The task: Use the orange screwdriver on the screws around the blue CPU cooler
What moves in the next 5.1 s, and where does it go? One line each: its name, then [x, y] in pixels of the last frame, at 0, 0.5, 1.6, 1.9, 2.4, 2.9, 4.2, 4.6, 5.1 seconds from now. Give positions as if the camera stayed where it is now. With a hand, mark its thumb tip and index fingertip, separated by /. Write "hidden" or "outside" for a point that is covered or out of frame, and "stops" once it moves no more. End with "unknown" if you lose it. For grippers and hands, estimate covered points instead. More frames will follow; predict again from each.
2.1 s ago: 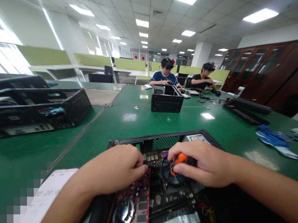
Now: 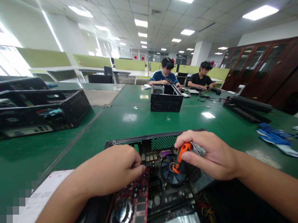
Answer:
orange and black screwdriver: [181, 155] [176, 161] [176, 159] [175, 159] [190, 155] [191, 152] [192, 155] [187, 155] [177, 163]
right hand: [179, 157]/[175, 154] [171, 163]/[166, 159] [170, 165]/[167, 157] [176, 162]/[162, 153] [184, 157]/[181, 158] [188, 157]/[186, 158] [184, 158]/[186, 163] [181, 159]/[179, 155] [173, 170]/[171, 160]

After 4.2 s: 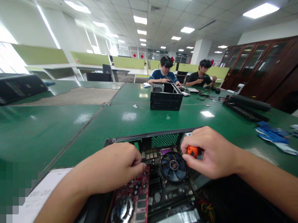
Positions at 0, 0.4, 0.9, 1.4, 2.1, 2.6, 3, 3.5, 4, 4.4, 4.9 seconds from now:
orange and black screwdriver: [192, 152] [187, 152] [177, 161] [177, 160] [188, 151] [191, 151] [191, 153] [177, 160] [177, 159] [181, 158] [190, 155]
right hand: [184, 155]/[186, 160] [181, 156]/[179, 152] [173, 167]/[171, 158] [169, 170]/[172, 157] [187, 149]/[183, 151] [189, 151]/[190, 154] [182, 155]/[188, 158] [175, 165]/[173, 159] [173, 164]/[172, 157] [169, 172]/[175, 161] [192, 158]/[185, 160]

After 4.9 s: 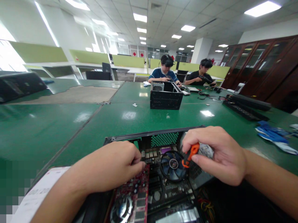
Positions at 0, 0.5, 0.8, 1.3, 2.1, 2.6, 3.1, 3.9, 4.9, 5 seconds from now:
orange and black screwdriver: [190, 154] [192, 155] [191, 156] [191, 156] [181, 154] [179, 155] [179, 157] [191, 149] [192, 151] [193, 150]
right hand: [193, 157]/[185, 159] [197, 158]/[190, 163] [196, 159]/[189, 164] [195, 160]/[189, 165] [178, 160]/[178, 150] [175, 163]/[174, 155] [172, 167]/[171, 157] [194, 146]/[186, 151] [196, 150]/[187, 153] [196, 149]/[187, 154]

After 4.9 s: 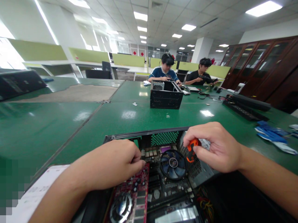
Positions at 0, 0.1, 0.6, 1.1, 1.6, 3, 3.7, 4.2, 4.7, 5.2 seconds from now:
orange and black screwdriver: [192, 149] [193, 149] [192, 151] [194, 154] [194, 152] [177, 159] [176, 148] [173, 153] [185, 152] [194, 148]
left hand: [138, 162]/[125, 176] [139, 162]/[125, 176] [140, 162]/[126, 175] [140, 161]/[126, 175] [140, 162]/[126, 175] [140, 162]/[128, 176] [143, 162]/[128, 174] [145, 164]/[128, 173] stops
right hand: [196, 148]/[187, 152] [196, 148]/[187, 152] [198, 152]/[189, 157] [199, 157]/[192, 162] [191, 154]/[189, 160] [169, 169]/[171, 159] [168, 154]/[166, 139] [164, 161]/[156, 145] [179, 153]/[176, 155] [190, 150]/[190, 151]

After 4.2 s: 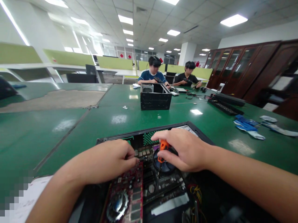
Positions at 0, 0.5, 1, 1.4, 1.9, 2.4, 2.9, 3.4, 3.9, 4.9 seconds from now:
orange and black screwdriver: [163, 149] [172, 145] [181, 142] [187, 138] [186, 141] [185, 145] [186, 143] [185, 144] [181, 142] [167, 148]
right hand: [155, 156]/[147, 143] [167, 147]/[164, 149] [178, 144]/[178, 145] [183, 138]/[182, 137] [181, 141]/[183, 142] [183, 148]/[184, 149] [183, 144]/[184, 145] [183, 144]/[183, 146] [175, 146]/[173, 137] [160, 156]/[156, 147]

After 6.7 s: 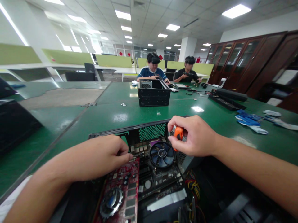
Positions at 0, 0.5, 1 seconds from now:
orange and black screwdriver: [178, 135] [182, 138] [170, 147]
right hand: [171, 139]/[171, 136] [178, 145]/[174, 135] [167, 149]/[166, 143]

